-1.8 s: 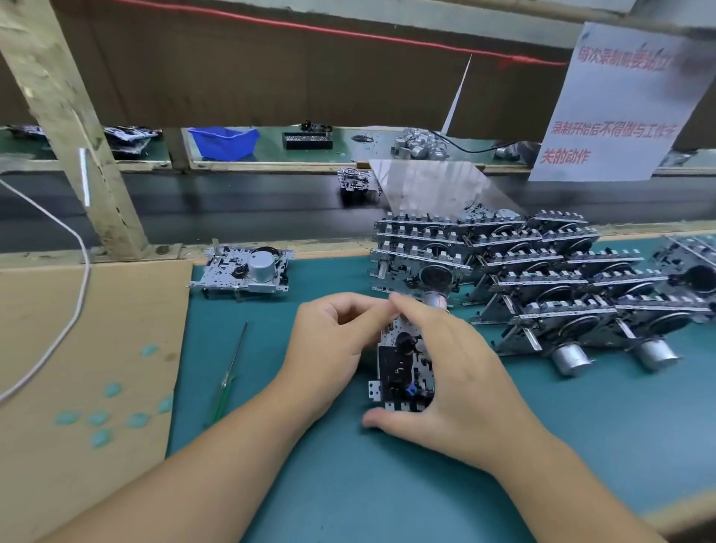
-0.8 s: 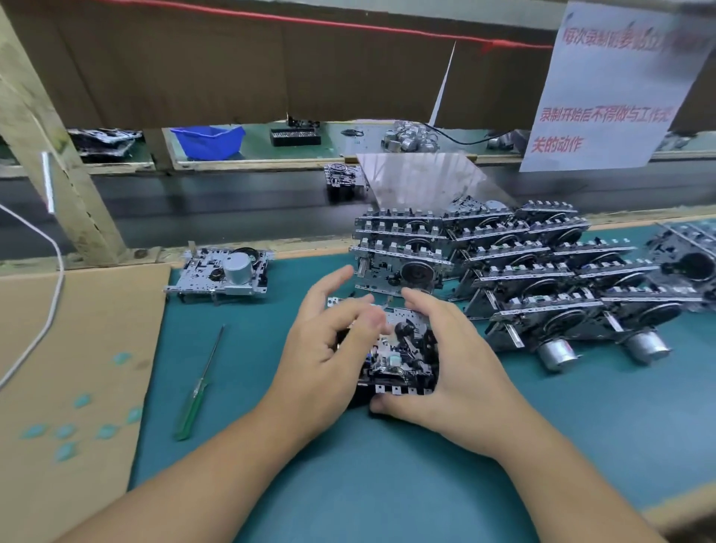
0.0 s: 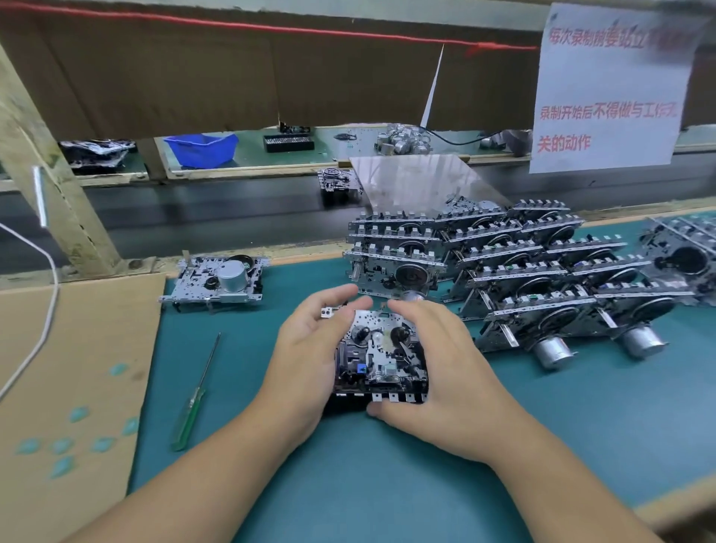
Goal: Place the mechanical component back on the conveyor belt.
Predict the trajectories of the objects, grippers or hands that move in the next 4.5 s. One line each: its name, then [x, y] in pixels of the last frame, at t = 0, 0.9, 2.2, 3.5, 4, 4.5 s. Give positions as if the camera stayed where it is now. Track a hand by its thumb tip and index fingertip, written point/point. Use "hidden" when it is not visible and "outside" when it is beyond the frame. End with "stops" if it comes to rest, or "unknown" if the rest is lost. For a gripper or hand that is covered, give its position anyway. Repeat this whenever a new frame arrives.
metal cassette mechanism: [377, 355] [376, 359] [371, 362] [376, 363] [368, 361] [331, 362]
left hand: [352, 310]/[358, 290] [345, 311]/[364, 301] [372, 307]/[370, 290] [336, 324]/[358, 315] [339, 321]/[362, 312] [328, 302]/[338, 302]
right hand: [368, 411]/[385, 302] [376, 418]/[390, 304] [407, 394]/[401, 344] [366, 377]/[389, 403] [377, 345]/[376, 352] [255, 411]/[272, 291]

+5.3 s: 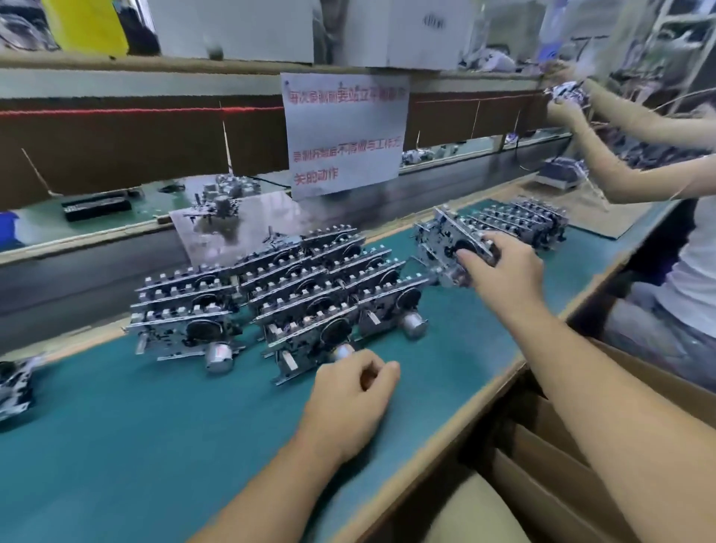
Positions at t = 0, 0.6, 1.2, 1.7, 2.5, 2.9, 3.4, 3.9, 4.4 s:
metal cassette mechanism: [453, 246] [419, 250] stops
metal cassette mechanism: [215, 207] [215, 207] [215, 207] [211, 206] [206, 147] [226, 409] [193, 444] [198, 441] [203, 416]
left hand: [392, 363]/[382, 388] [383, 364]/[373, 390] [213, 366]/[214, 404] [82, 325]/[70, 372] [75, 323]/[63, 370] [53, 433]/[77, 382] [108, 417]/[106, 411] [101, 407]/[94, 412] [94, 433]/[134, 437]
right hand: [458, 253]/[475, 240] [418, 256]/[435, 243] [417, 220]/[439, 204] [203, 209]/[217, 208] [140, 122]/[139, 122] [176, 370]/[168, 379] outside/[103, 395] outside/[112, 397] [125, 522]/[148, 374]

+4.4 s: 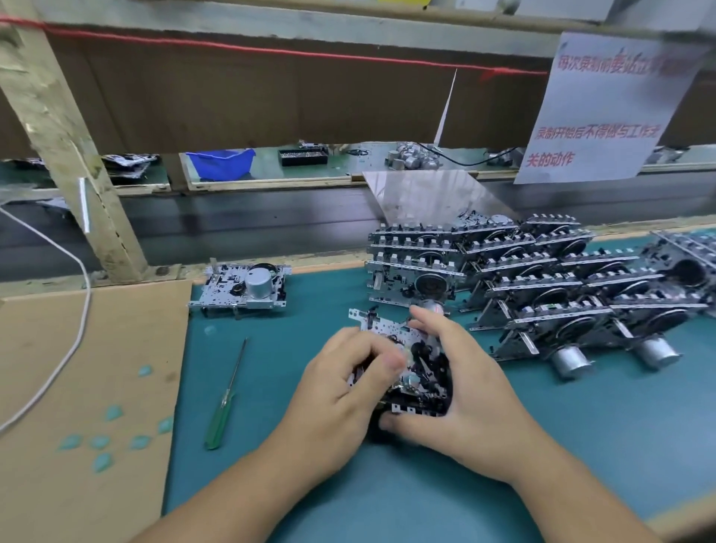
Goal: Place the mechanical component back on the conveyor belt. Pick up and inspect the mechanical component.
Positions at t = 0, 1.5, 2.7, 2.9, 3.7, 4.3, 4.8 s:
metal cassette mechanism: [403, 364] [390, 379] [379, 371] [379, 371] [387, 379] [381, 387] [393, 385]
left hand: [394, 347]/[407, 364] [355, 328]/[370, 318] [336, 325]/[355, 319] [343, 325]/[357, 312] [343, 344]/[378, 346] [351, 337]/[378, 323] [339, 339]/[363, 325]
right hand: [383, 433]/[405, 310] [379, 437]/[391, 318] [410, 432]/[405, 328] [414, 415]/[408, 363] [412, 399]/[426, 394] [386, 367]/[395, 394] [144, 400]/[149, 397]

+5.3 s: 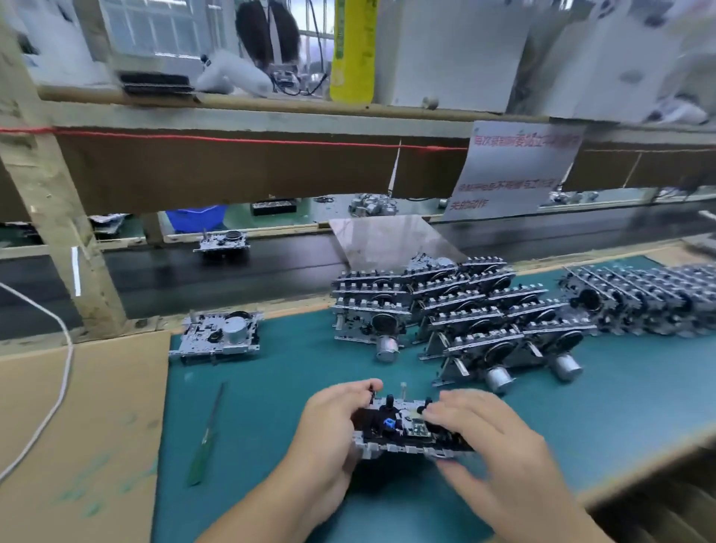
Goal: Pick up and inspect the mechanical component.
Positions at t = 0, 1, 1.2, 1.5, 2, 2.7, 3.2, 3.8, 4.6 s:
metal cassette mechanism: [409, 428] [561, 293] [576, 299] [661, 351] [613, 329] stops
metal cassette mechanism: [554, 341] [554, 341] [554, 341] [554, 341] [554, 341] [605, 356] [350, 389] stops
left hand: [366, 397]/[388, 389] [398, 339]/[395, 371] [398, 341]/[395, 374] [396, 340]/[398, 372] [399, 341]/[402, 368] [325, 348]/[329, 372] [326, 348]/[341, 358] [337, 350]/[338, 353] [310, 339]/[308, 351]
right hand: [436, 452]/[428, 413] [552, 292]/[576, 286] [569, 305]/[585, 296] [657, 347]/[677, 340] [607, 340]/[605, 305] [622, 377]/[612, 348] [380, 403]/[364, 366] [324, 446]/[350, 341] [347, 440]/[368, 330]

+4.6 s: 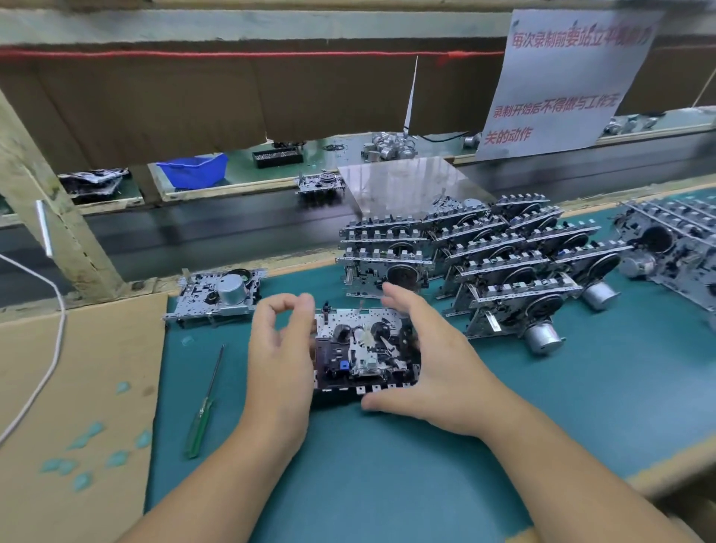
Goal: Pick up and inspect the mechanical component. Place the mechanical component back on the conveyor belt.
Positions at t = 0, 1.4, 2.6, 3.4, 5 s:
left hand: [311, 296]/[309, 309] [333, 302]/[355, 298] [320, 312]/[341, 305] [320, 312]/[340, 303] [324, 325]/[345, 310]
right hand: [359, 410]/[380, 283] [350, 417]/[372, 293] [373, 412]/[378, 290] [381, 413]/[370, 317] [368, 385]/[390, 396]

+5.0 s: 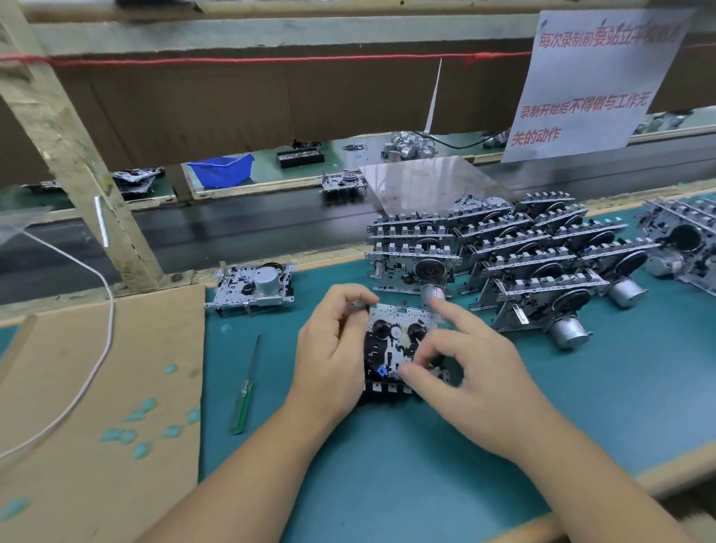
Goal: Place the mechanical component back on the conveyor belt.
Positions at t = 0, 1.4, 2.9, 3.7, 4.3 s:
metal cassette mechanism: [395, 347] [399, 345] outside outside outside
left hand: [359, 315]/[380, 300] [356, 323]/[372, 307] [611, 376]/[623, 390] [570, 350]/[579, 369] [566, 352]/[577, 371]
right hand: [402, 370]/[423, 381] [386, 383]/[385, 286] outside outside outside

